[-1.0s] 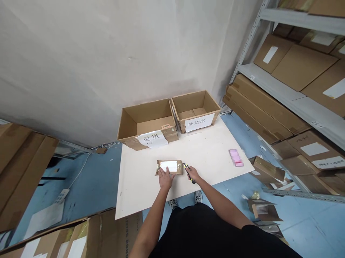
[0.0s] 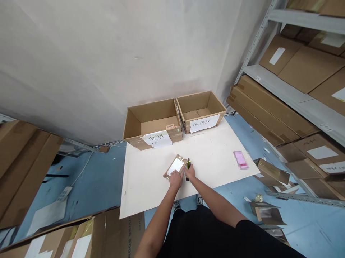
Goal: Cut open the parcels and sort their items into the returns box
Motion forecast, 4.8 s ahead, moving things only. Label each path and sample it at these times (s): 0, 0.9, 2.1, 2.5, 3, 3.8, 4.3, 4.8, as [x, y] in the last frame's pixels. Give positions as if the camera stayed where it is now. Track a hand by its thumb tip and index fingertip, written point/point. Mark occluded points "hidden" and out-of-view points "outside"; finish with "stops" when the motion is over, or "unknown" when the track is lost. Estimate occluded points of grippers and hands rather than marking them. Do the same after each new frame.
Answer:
small cardboard parcel: [176, 167] [179, 169] [176, 169] [177, 170] [176, 170] [178, 173] [180, 168] [180, 168]
black and yellow utility knife: [188, 169] [197, 158] [208, 173] [212, 167] [212, 167] [210, 164] [189, 166] [189, 167]
left hand: [183, 173]/[177, 171] [181, 175]/[181, 167] [181, 174]/[177, 167] [175, 171]/[172, 164] [176, 172]/[172, 164] [178, 177]/[173, 166] [181, 171]/[174, 163] [182, 171]/[174, 162]
right hand: [182, 167]/[186, 168] [193, 155]/[195, 158] [204, 169]/[206, 170] [195, 166]/[196, 162] [184, 167]/[186, 164] [212, 169]/[210, 164] [191, 167]/[190, 161] [189, 174]/[187, 167]

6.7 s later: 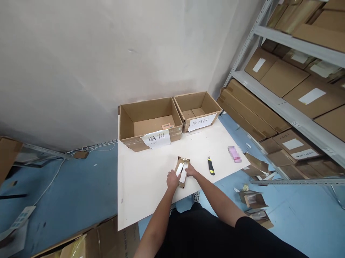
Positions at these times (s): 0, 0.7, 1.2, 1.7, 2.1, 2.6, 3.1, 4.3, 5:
small cardboard parcel: [182, 171] [181, 174] [180, 174] [179, 172] [177, 173] [174, 169] [174, 170] [166, 175] [168, 175]
translucent protective wrap: hidden [157, 188] [157, 188] [157, 188] [157, 188] [157, 188] [157, 188] [157, 188] [153, 178]
right hand: [182, 169]/[184, 164] [183, 169]/[185, 166] [182, 168]/[184, 166] [180, 172]/[183, 163] [177, 174]/[184, 161] [174, 176]/[181, 161] [180, 173]/[179, 165] [174, 176]/[171, 170] [167, 186]/[163, 170]

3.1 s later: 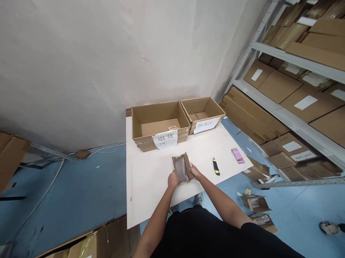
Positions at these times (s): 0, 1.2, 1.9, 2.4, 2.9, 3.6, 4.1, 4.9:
small cardboard parcel: [182, 168] [175, 173] [176, 173] [175, 170] [163, 176] [147, 176] stops
translucent protective wrap: [181, 170] [181, 170] [171, 170] [171, 174] [183, 168] [173, 162] [178, 162] [181, 160]
small orange illustrated packet: hidden hidden hidden hidden [186, 166] [178, 163] stops
left hand: [176, 173]/[177, 172] [177, 187]/[174, 181] [178, 188]/[175, 185] [176, 187]/[175, 185] [147, 190]/[151, 186] [168, 186]/[171, 178] [179, 182]/[179, 172] [176, 185]/[177, 175]
right hand: [188, 171]/[186, 164] [182, 174]/[179, 169] [174, 185]/[170, 170] [176, 176]/[174, 174] [183, 161]/[185, 160] [176, 169]/[176, 164] [182, 168]/[182, 167] [190, 159]/[190, 160]

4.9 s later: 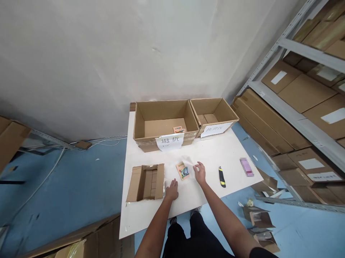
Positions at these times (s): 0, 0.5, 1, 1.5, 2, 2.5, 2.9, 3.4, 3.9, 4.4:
translucent protective wrap: [185, 168] [192, 170] [193, 173] stops
small orange illustrated packet: [183, 171] [184, 170] [186, 168] [202, 159] [211, 152] [207, 154] [207, 146] [200, 137] [189, 122] [185, 130]
left hand: [177, 193]/[178, 182] [180, 182]/[181, 177] unknown
right hand: [195, 166]/[194, 167] [196, 175]/[192, 165] [193, 180]/[188, 170] [210, 161]/[205, 154] [219, 159]/[211, 153] [218, 158]/[212, 150] [217, 152]/[211, 143] [210, 141]/[206, 135] [201, 120]/[200, 117] [207, 156]/[204, 152]

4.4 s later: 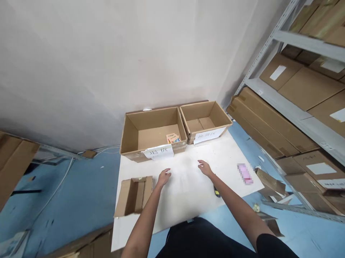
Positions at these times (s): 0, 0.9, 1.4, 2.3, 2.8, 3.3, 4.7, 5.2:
small cardboard parcel: [135, 196] [135, 196] [144, 200] [179, 183] [270, 190] [312, 217] hidden hidden
translucent protective wrap: [185, 185] [190, 182] [135, 194] [178, 178] [268, 184] [311, 214] hidden hidden
left hand: [171, 172]/[171, 170] [181, 199]/[185, 191] [137, 225]/[141, 216] [171, 208]/[177, 206] [261, 207]/[266, 210] [294, 214]/[302, 215] outside/[141, 241] outside
right hand: [199, 165]/[197, 161] [188, 181]/[189, 184] [135, 206]/[134, 207] [188, 205]/[185, 203] [275, 216]/[270, 212] [311, 237]/[316, 231] [161, 236]/[152, 224] outside

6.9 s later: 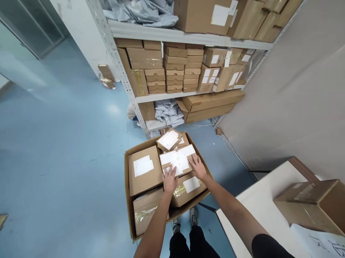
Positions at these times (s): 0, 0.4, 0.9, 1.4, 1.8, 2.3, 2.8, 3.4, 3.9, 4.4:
larger flat cardboard parcel with white labels: [178, 161] [198, 163] [300, 246] outside outside outside outside outside outside outside
left hand: [176, 177]/[177, 167] [191, 181]/[194, 170] [271, 249]/[285, 242] outside outside outside/[292, 255] outside outside outside outside
right hand: [194, 171]/[189, 160] [212, 180]/[210, 165] outside outside outside outside outside outside outside outside

